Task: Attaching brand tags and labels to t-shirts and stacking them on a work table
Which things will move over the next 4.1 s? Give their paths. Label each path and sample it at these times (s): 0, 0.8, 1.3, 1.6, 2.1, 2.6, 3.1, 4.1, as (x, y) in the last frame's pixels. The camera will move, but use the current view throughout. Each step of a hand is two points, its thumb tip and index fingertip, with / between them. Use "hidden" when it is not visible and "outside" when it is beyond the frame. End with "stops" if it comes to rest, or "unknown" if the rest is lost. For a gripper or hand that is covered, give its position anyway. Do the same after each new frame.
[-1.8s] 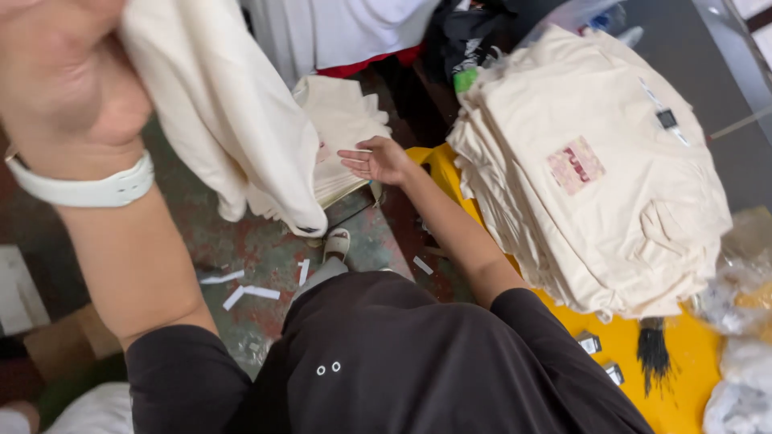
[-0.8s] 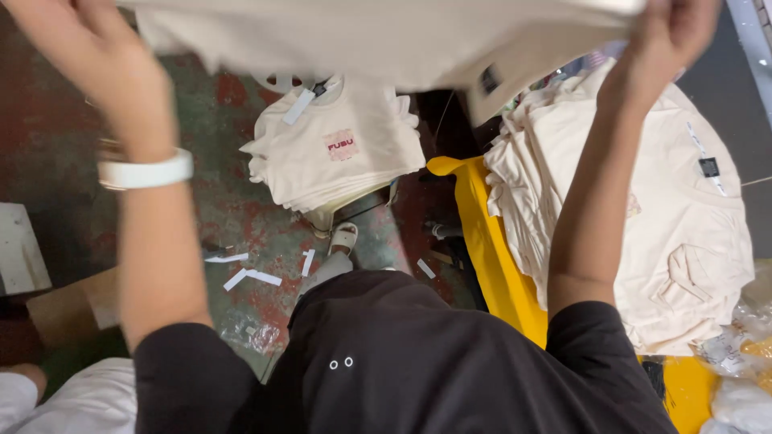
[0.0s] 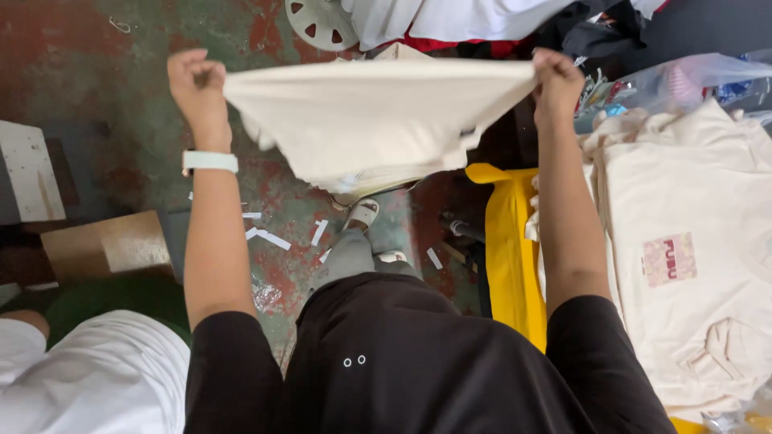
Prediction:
cream FUBU t-shirt: (380, 115) (375, 120) (383, 115) (385, 84) (364, 51) (382, 52) (384, 115) (424, 67)
stack of cream t-shirts: (380, 178) (380, 178) (380, 178) (380, 178) (380, 178) (380, 178) (387, 122) (424, 75)
left hand: (221, 68)/(200, 56) (305, 159)/(285, 163) (306, 161)/(299, 166) (275, 71)/(264, 76) (221, 10)/outside (268, 105)/(264, 93) (322, 147)/(304, 161) (374, 104)/(362, 100)
right hand: (537, 60)/(540, 54) (454, 124)/(477, 109) (464, 155)/(471, 158) (513, 72)/(518, 81) outside (511, 99)/(516, 95) (455, 134)/(473, 138) (471, 101)/(491, 100)

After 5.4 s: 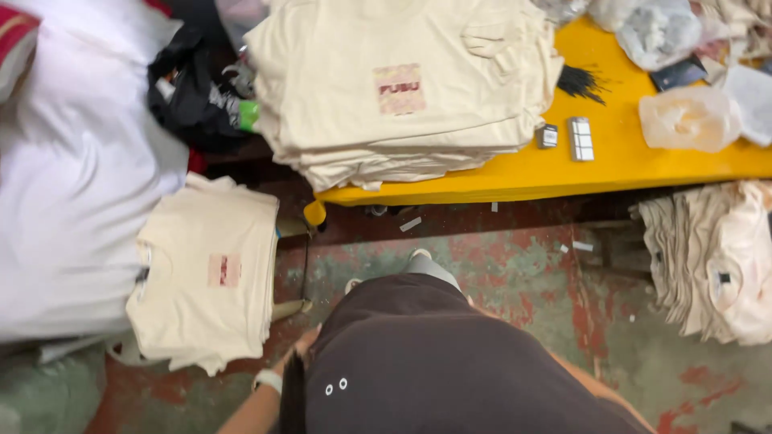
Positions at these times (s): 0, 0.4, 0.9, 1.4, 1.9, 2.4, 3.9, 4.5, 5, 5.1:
cream FUBU t-shirt: (398, 66) (398, 66) (398, 66) (398, 66) (398, 66) (398, 66) outside (391, 53) (385, 51) (385, 51)
small black-and-white brand tag: (549, 136) (549, 136) (549, 136) (549, 136) (549, 136) (549, 136) (549, 136) (545, 137) (576, 110) (589, 101)
left hand: (329, 344)/(333, 340) (326, 338)/(340, 331) (373, 279)/(370, 280) (371, 238)/(369, 242) (319, 325)/(323, 314) (307, 209)/(313, 208) outside (553, 96)/(551, 98) (572, 114)/(574, 93) (578, 107)/(579, 97)
right hand: (434, 257)/(435, 255) (490, 255)/(477, 260) (536, 214)/(516, 227) (523, 208)/(503, 221) (487, 219)/(470, 223) (494, 229)/(479, 226) outside (541, 139)/(547, 125) (573, 116)/(575, 108) (589, 108)/(589, 101)

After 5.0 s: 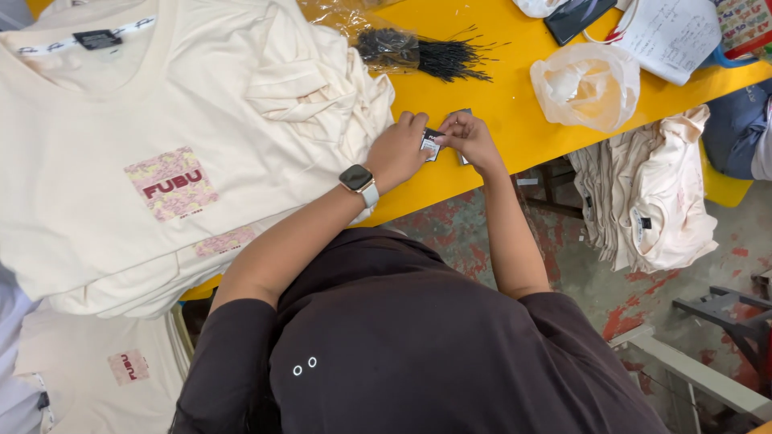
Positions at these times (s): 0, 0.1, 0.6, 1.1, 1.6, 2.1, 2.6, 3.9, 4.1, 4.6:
small black-and-white brand tag: (431, 145) (437, 140) (429, 134) (428, 137) (433, 131) (421, 144) (431, 130) (154, 165) (161, 165) (147, 161)
long white tag with black grid: (463, 142) (463, 142) (468, 137) (468, 136) (432, 151) (414, 166) hidden (139, 210) (145, 209) (128, 202)
thin black tag string: hidden hidden hidden hidden hidden (473, 45) (480, 31) (223, 154) (188, 148) (132, 161)
left hand: (427, 152)/(424, 124) (432, 141)/(430, 129) (425, 133)/(425, 123) (424, 136)/(425, 127) (427, 121)/(424, 114) (418, 135)/(420, 110) (422, 128)/(426, 126) (119, 169)/(107, 153) (129, 168)/(118, 155) (107, 165)/(101, 155)
right hand: (437, 140)/(437, 129) (450, 132)/(450, 121) (466, 121)/(474, 108) (471, 113)/(477, 109) (461, 68)/(461, 64) (470, 49)/(472, 44) (487, 17)/(484, 14) (237, 133)/(230, 124) (180, 123)/(173, 105) (138, 155)/(122, 151)

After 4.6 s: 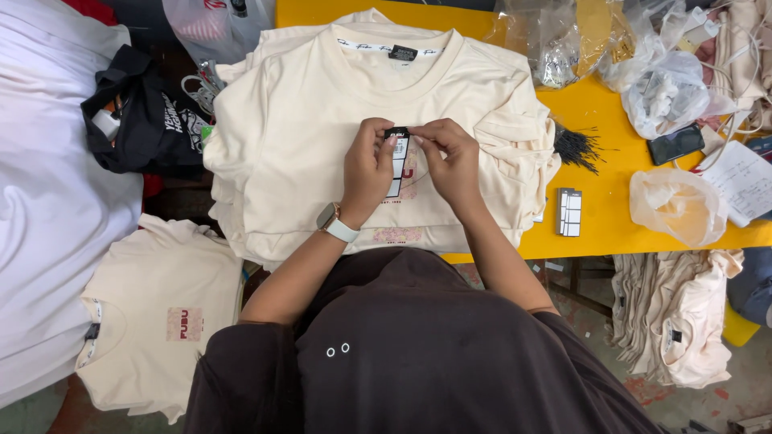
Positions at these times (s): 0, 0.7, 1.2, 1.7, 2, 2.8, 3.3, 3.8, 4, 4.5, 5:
small black-and-white brand tag: (397, 142) hidden hidden (351, 54) (369, 86) (421, 97) (422, 95) (430, 107) (434, 111) (425, 97) (425, 97)
long white tag with black grid: (394, 170) (389, 131) (383, 90) (334, 41) (355, 101) hidden hidden (402, 96) (448, 109) (412, 67) (412, 67)
thin black tag string: (413, 140) (425, 139) (390, 146) (359, 153) (393, 106) (418, 106) (416, 108) (431, 93) (437, 87) (431, 100) (427, 124)
left hand: (388, 136)/(390, 127) (407, 146)/(419, 139) (421, 128)/(411, 131) (351, 59)/(350, 49) (369, 86)/(367, 70) (409, 103)/(418, 90) (405, 102)/(407, 96) (420, 124)/(430, 129) (419, 119)/(425, 105) (384, 83)/(393, 79) (399, 63)/(399, 68)
right hand: (418, 137)/(413, 130) (422, 137)/(425, 115) (417, 118)/(412, 108) (407, 110)/(420, 117) (401, 111)/(402, 112) (421, 114)/(426, 110) (419, 120)/(420, 110) (424, 116)/(415, 109) (450, 60)/(454, 57) (428, 63)/(434, 50) (422, 65)/(439, 47)

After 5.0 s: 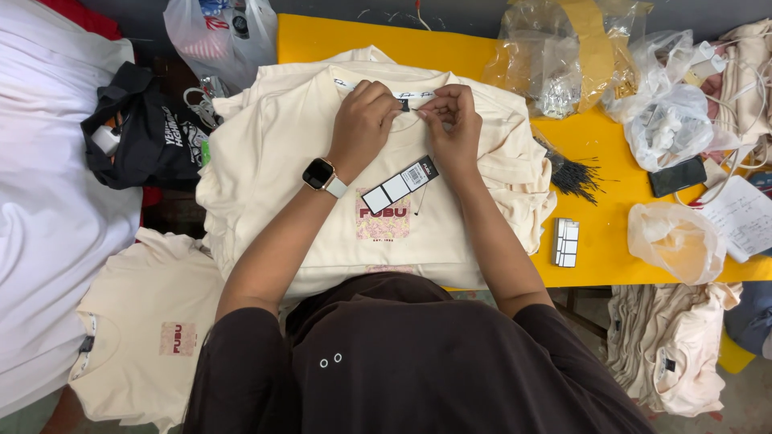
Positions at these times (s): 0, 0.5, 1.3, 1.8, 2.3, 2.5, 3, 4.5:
cream FUBU t-shirt: (380, 181) (380, 181) (380, 181) (380, 181) (380, 181) (380, 181) (380, 181) (321, 327)
small black-and-white brand tag: (419, 174) (419, 174) (419, 174) (381, 131) (382, 134) (381, 136) (378, 148) hidden
long white tag with black grid: (393, 189) (393, 189) (393, 189) (368, 159) (375, 160) (374, 165) (375, 174) hidden
thin black tag string: (423, 169) (426, 168) (415, 124) (384, 102) (379, 104) (376, 106) (364, 112) hidden
left hand: (398, 105)/(398, 110) (403, 108)/(403, 108) (423, 177)/(433, 182) (375, 102)/(386, 101) (374, 103)/(385, 101) (374, 105)/(371, 109) (319, 159)/(316, 156) outside
right hand: (421, 108)/(438, 93) (419, 118)/(422, 99) (387, 84)/(388, 81) (389, 92)/(382, 85) (388, 94)/(378, 95) (381, 95)/(374, 84) (455, 195)/(486, 159) (535, 176)/(558, 197)

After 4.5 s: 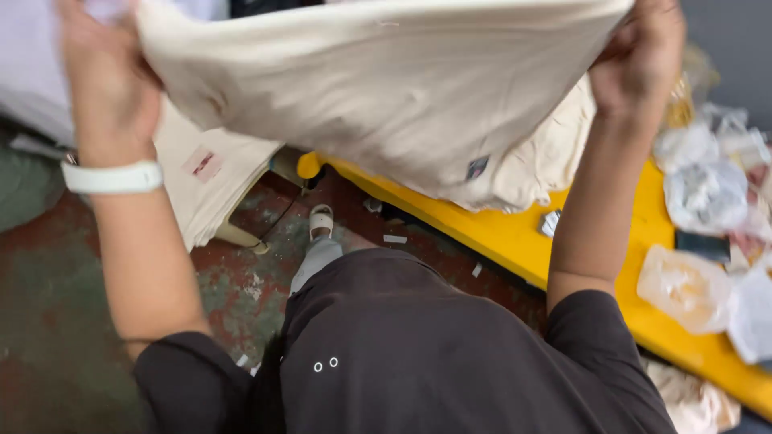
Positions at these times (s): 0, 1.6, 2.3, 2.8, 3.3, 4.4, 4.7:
cream FUBU t-shirt: (386, 84) (295, 295) (211, 244) (139, 132) (194, 153) stops
small black-and-white brand tag: hidden hidden hidden hidden hidden (551, 232) (595, 218)
left hand: (130, 40)/(137, 43) (191, 353)/(198, 347) (83, 352)/(69, 349) outside (210, 254)/(211, 256) (571, 215)/(571, 215) (606, 213)/(613, 202)
right hand: outside/(635, 18) (363, 212)/(358, 213) (300, 138)/(293, 130) (234, 20)/(221, 1) (283, 155)/(281, 144) (554, 230)/(564, 227) (595, 228)/(599, 225)

